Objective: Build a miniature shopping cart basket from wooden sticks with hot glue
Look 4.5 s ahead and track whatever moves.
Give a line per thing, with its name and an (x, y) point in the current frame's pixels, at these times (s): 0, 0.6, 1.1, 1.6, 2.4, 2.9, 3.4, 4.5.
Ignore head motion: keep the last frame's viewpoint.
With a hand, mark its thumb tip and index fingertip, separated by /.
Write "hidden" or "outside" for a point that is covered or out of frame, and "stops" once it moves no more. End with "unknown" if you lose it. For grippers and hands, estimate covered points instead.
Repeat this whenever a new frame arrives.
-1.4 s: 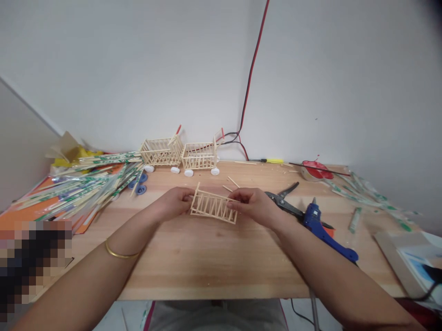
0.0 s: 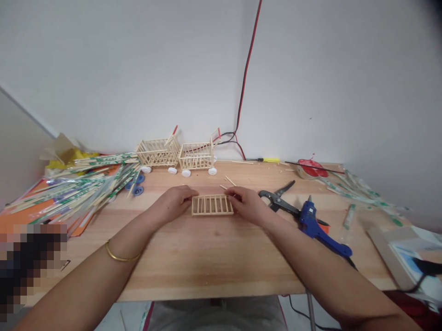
long wooden stick: (233, 184) (233, 184) (233, 184) (233, 184) (218, 191) (214, 194) (220, 195) (185, 190)
left hand: (192, 200)/(201, 198) (192, 197)/(201, 193) (208, 221)/(210, 198) (201, 218)/(207, 201) (180, 191)/(181, 196) (184, 202)/(186, 207) (185, 204)/(184, 209) (192, 205)/(184, 209)
right hand: (230, 198)/(224, 196) (239, 196)/(228, 193) (231, 217)/(224, 189) (248, 184)/(245, 181) (232, 193)/(227, 193) (232, 194)/(227, 196) (233, 193)/(227, 195) (201, 195)/(198, 196)

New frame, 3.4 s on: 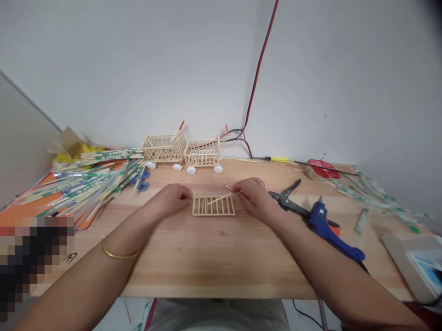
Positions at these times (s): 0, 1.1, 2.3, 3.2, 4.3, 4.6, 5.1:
long wooden stick: (228, 195) (193, 189) (197, 188) stops
left hand: (190, 201)/(189, 207) (198, 204)/(189, 207) (200, 204)/(193, 209) stops
right hand: (239, 193)/(233, 194) (207, 193)/(203, 194) (216, 196)/(218, 201) (216, 231)/(216, 206) (216, 226)/(213, 208) (215, 226)/(213, 208) (212, 218)/(210, 202)

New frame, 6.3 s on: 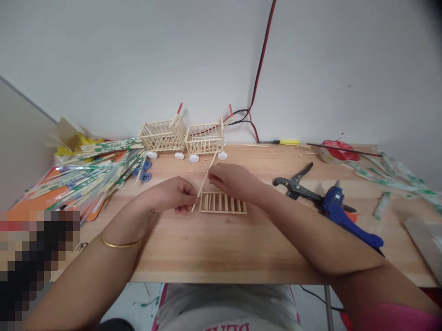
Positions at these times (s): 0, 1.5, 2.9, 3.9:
ladder-like wooden stick basket frame: (223, 203) (223, 214) stops
long wooden stick: (204, 182) (207, 188) (210, 186) (217, 187)
left hand: (200, 202)/(194, 208) (196, 208)/(196, 213) (204, 209)/(196, 215) (208, 196)/(205, 203)
right hand: (212, 181)/(213, 183) (207, 196)/(206, 201) (208, 195)/(205, 198) (207, 194)/(209, 191)

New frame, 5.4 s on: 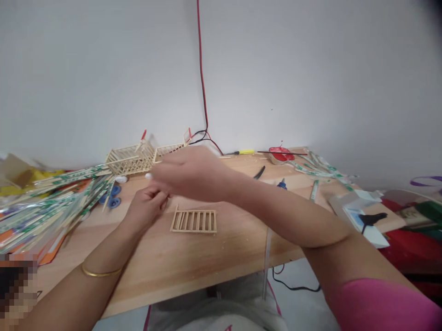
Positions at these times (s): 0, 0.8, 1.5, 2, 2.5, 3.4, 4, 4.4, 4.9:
long wooden stick: hidden (179, 172) (177, 175) (179, 172) (204, 168) (159, 148) (175, 176) (177, 184) (177, 187)
blue hot glue gun: (282, 186) (273, 210) (236, 220) stops
black cutting pliers: (259, 174) (259, 174) (249, 187) (252, 183) (203, 181) (212, 160) (214, 177) (224, 171) (228, 175)
right hand: (158, 182)/(164, 181) (281, 215)/(279, 206) (266, 203)/(252, 172) (261, 193)/(255, 183) (222, 180)/(203, 193) (229, 199)/(211, 168) (233, 197)/(221, 172) (238, 189)/(229, 171) (240, 190)/(237, 174)

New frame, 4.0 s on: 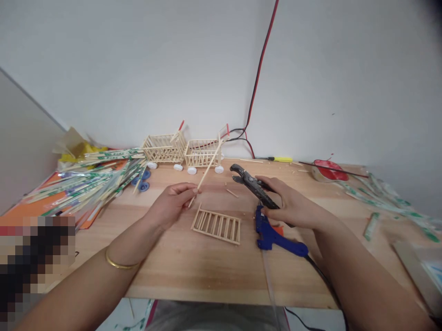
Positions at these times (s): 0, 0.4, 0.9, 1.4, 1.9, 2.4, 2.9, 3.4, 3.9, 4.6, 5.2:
long wooden stick: (206, 173) (206, 182) (205, 185) (203, 196) (203, 196) (204, 195) (201, 195) (195, 191) (197, 191) (222, 188) (216, 204)
black cutting pliers: (251, 183) (261, 178) (262, 183) (264, 186) (264, 186) (264, 186) (264, 188) (262, 184) stops
left hand: (200, 190)/(201, 192) (202, 195)/(202, 198) (202, 198)/(200, 203) (201, 209)/(196, 215) (202, 209)/(196, 214) (202, 207)/(197, 212) (200, 207)/(193, 213) (198, 211)/(189, 210) (200, 211)/(193, 213) (201, 202)/(205, 204) (199, 190)/(200, 190)
right hand: (266, 210)/(255, 178) (273, 202)/(264, 178) (272, 202)/(270, 183) (271, 204)/(270, 185) (272, 204)/(271, 184) (271, 203)/(272, 183) (269, 192)/(270, 178) (234, 218)/(232, 219) (233, 221)/(232, 222) (234, 216)/(229, 198) (225, 225)/(206, 215)

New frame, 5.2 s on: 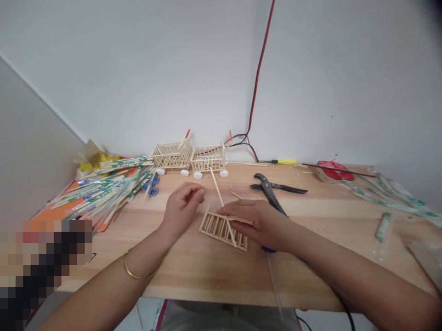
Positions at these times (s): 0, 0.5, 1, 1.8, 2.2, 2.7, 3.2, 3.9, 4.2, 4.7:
ladder-like wooden stick basket frame: (224, 230) (223, 231) (225, 227) (225, 226) (224, 226) (224, 227) (223, 228) (233, 243) stops
long wooden stick: (222, 204) (205, 197) (182, 172) (185, 170) (185, 169) (184, 168) (185, 170) (237, 212) (237, 215) hidden
left hand: (206, 192)/(206, 193) (210, 191)/(212, 195) (186, 165)/(191, 166) (189, 163)/(194, 164) (189, 162)/(194, 163) (189, 162)/(193, 163) (191, 162)/(192, 164) (235, 220)/(227, 226) (238, 219)/(234, 222) (236, 218)/(232, 221)
right hand: (231, 224)/(214, 215) (218, 227)/(204, 220) (248, 221)/(234, 218) (247, 218)/(237, 219) (246, 219)/(238, 221) (246, 218)/(239, 221) (246, 219)/(239, 221) (244, 216)/(235, 209) (241, 217)/(237, 215) (240, 214)/(238, 215)

